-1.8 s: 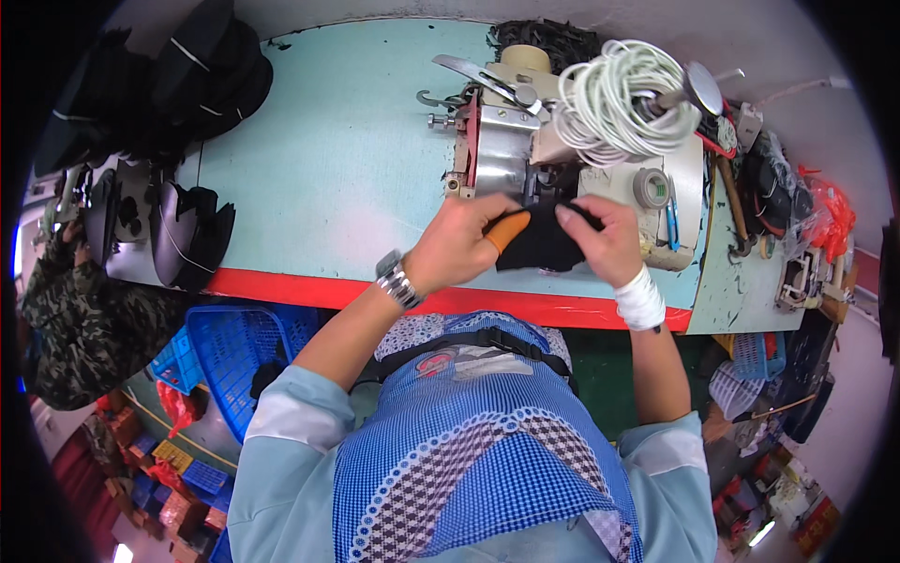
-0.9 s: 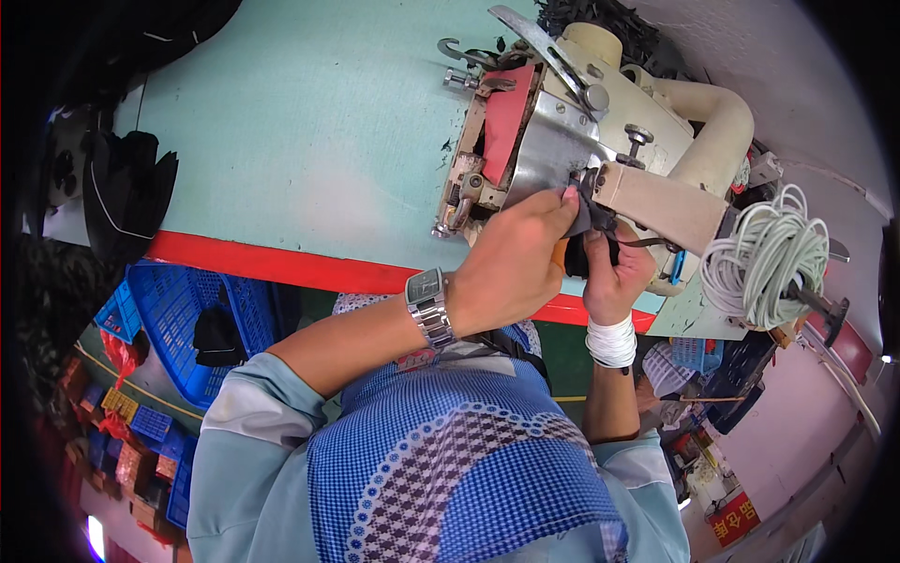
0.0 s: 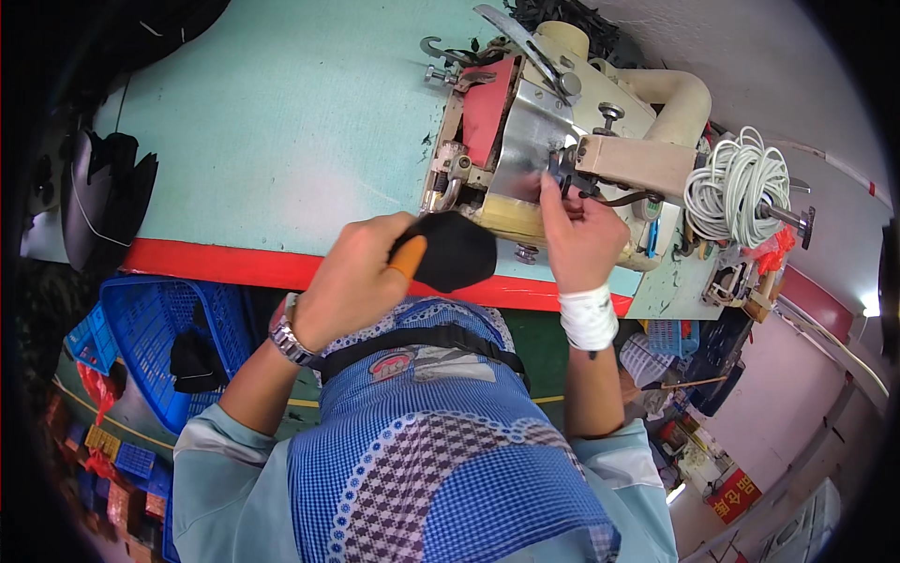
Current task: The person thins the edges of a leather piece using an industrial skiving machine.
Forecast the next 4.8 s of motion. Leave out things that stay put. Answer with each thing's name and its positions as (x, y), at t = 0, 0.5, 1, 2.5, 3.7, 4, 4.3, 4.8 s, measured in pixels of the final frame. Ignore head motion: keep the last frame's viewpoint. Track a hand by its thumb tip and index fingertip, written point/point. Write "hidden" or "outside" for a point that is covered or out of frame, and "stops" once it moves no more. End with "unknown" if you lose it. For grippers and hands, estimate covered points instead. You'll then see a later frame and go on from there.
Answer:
black leather piece: (453, 251) (332, 189) (340, 187) (328, 199) stops
blue thread snips: (652, 234) (652, 234) (652, 234) (625, 290) (565, 198) (556, 189) (542, 179) (537, 201)
left hand: (409, 248)/(416, 240) (298, 193)/(300, 178) (305, 199)/(312, 178) (412, 286)/(407, 267) (365, 189)/(335, 148) (366, 186)/(337, 148) stops
right hand: (537, 191)/(551, 196) (560, 180)/(559, 187) (566, 218)/(572, 211) (610, 284)/(605, 284) (603, 193)/(612, 185) (569, 187)/(594, 174) (562, 177)/(576, 162) (564, 201)/(572, 187)

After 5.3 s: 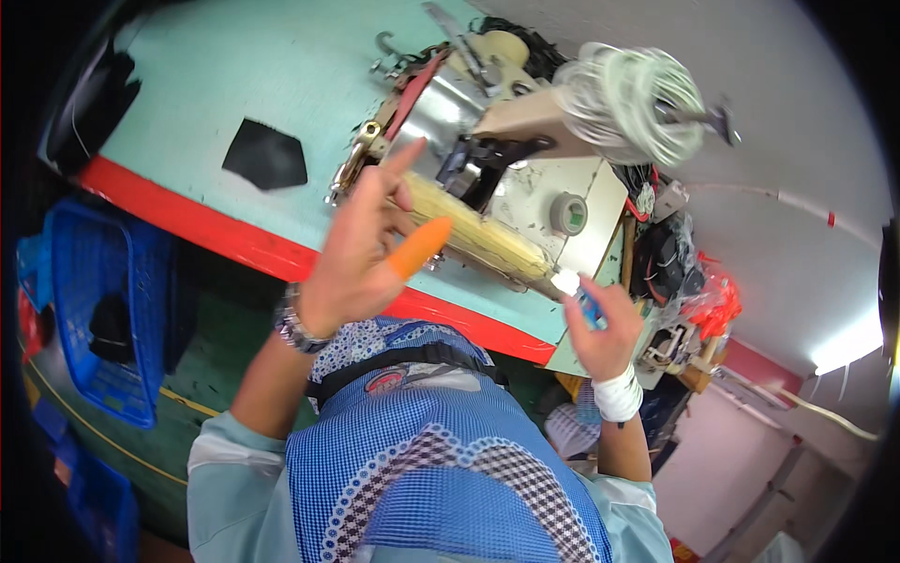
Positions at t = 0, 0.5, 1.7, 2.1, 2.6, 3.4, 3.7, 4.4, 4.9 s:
blue thread snips: (585, 303) (598, 226) stops
gray tape roll: (568, 214) (568, 214) (475, 250) (489, 214) (478, 200) (496, 193) stops
left hand: (426, 234)/(409, 197) (433, 296)/(414, 288) (434, 222)/(427, 232) (428, 187)/(413, 197) (425, 165)/(405, 178) (433, 160)/(420, 175) (429, 161)/(421, 170) (426, 160)/(421, 168) (430, 165)/(429, 167)
right hand: (559, 306)/(571, 284) (591, 213)/(595, 204) (485, 267)/(512, 234) (483, 238)/(495, 209) (483, 227)/(494, 199) (491, 215)/(508, 190) stops

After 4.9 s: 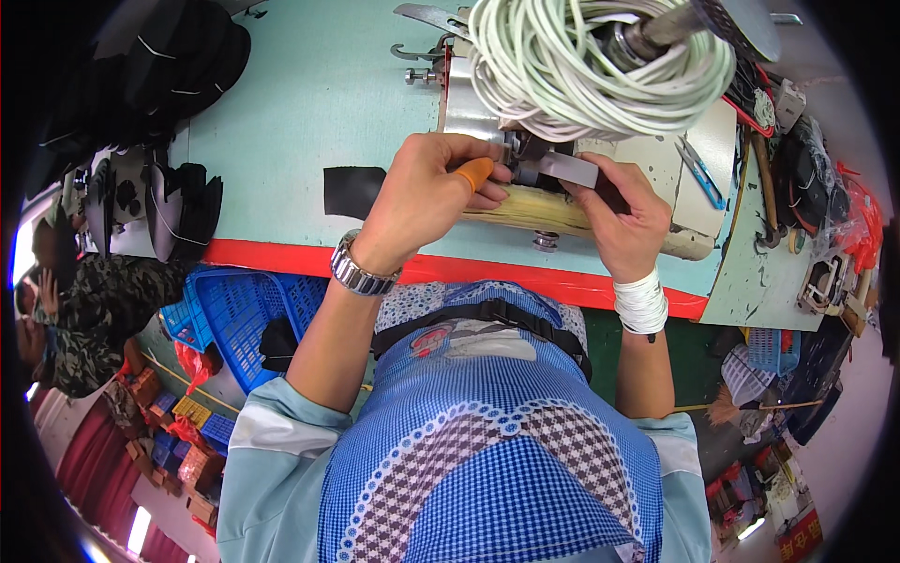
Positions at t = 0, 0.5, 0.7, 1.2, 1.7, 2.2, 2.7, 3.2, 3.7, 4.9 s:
left hand: (486, 160)/(495, 157) (491, 187)/(511, 168) (489, 181)/(509, 159) (496, 179)/(522, 161) (496, 186)/(529, 171) (500, 188)/(529, 172) (499, 188)/(531, 171) (498, 192)/(527, 176) (520, 189)/(520, 184) (500, 174)/(493, 167)
right hand: (575, 189)/(584, 155) (602, 194)/(603, 154) (613, 202)/(622, 169) (517, 186)/(532, 177) (526, 180)/(538, 179) (522, 188)/(531, 195) (522, 187)/(533, 185) (521, 196)/(529, 194) (532, 208)/(545, 193) (537, 211)/(547, 198)

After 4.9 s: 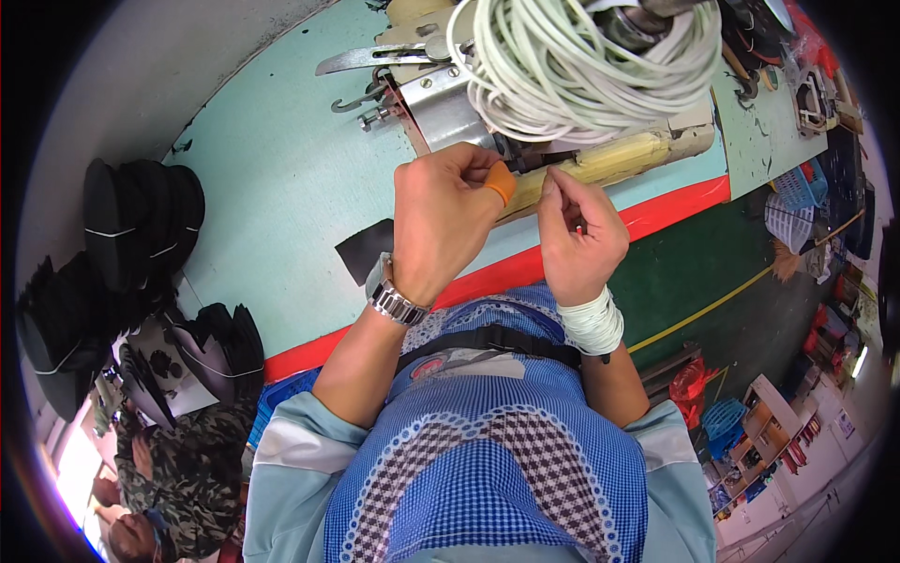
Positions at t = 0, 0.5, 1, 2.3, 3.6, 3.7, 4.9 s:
left hand: (497, 172)/(486, 168) (486, 185)/(480, 179) (493, 175)/(486, 165) (501, 200)/(497, 187) (474, 185)/(482, 153) (495, 203)/(491, 149) (550, 222)/(497, 144)

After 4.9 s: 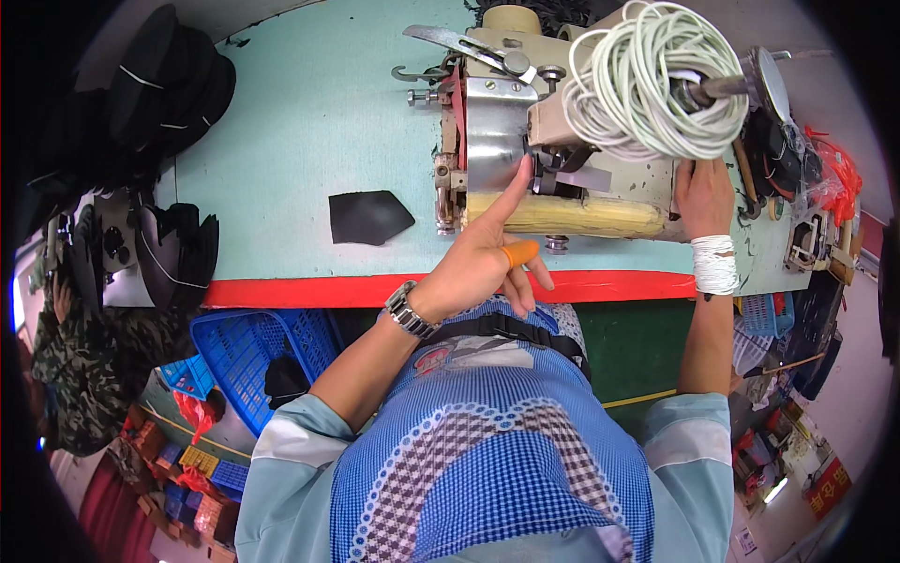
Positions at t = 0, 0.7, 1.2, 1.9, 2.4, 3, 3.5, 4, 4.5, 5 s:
blue thread snips: hidden (572, 275) (557, 182) (531, 203) (520, 206) (513, 207) (516, 204) (547, 409) (638, 334) (554, 298)
left hand: (538, 250)/(518, 167) (475, 231)/(474, 205) (335, 219)/(303, 212) (308, 203)/(269, 206) (297, 215)/(264, 218) (295, 213)/(262, 214) (300, 205)/(265, 207) (286, 234)/(257, 225) (543, 256)/(533, 247) (601, 228)/(614, 212)
right hand: (686, 158)/(693, 149) (604, 275)/(590, 230) (589, 177)/(569, 151) (561, 200)/(527, 178) (546, 207)/(532, 186) (538, 204)/(523, 187) (545, 206)/(536, 194) (579, 399)/(559, 369) (628, 335)/(620, 327) (544, 293)/(537, 279)

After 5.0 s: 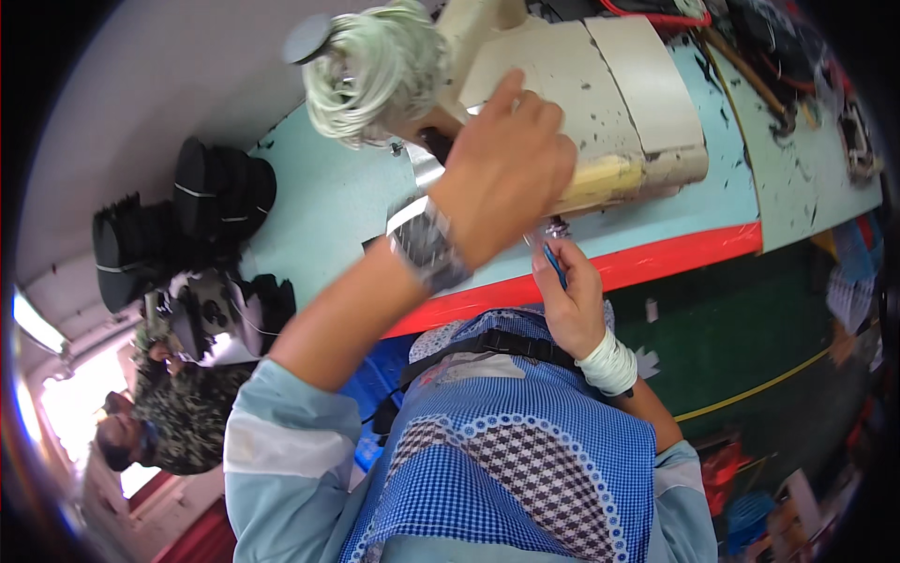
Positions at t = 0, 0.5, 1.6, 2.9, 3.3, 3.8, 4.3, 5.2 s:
blue thread snips: (550, 260) (490, 221) (477, 193) (585, 271) (559, 267) (538, 242) (504, 216) (479, 194)
gray tape roll: hidden hidden hidden (446, 262) (401, 279) (187, 101) (337, 58) (337, 58)
left hand: (541, 173)/(543, 153) (490, 146)/(500, 146) (490, 141)/(497, 143) (486, 301)/(484, 235) (444, 306)/(433, 256) (248, 111)/outside (251, 94)/outside (397, 242)/(360, 213)
right hand: (535, 258)/(534, 250) (482, 219)/(482, 249) (471, 188)/(458, 233) (550, 281)/(548, 261) (528, 280)/(525, 269) (524, 250)/(523, 275) (503, 228)/(490, 246) (476, 205)/(459, 238)

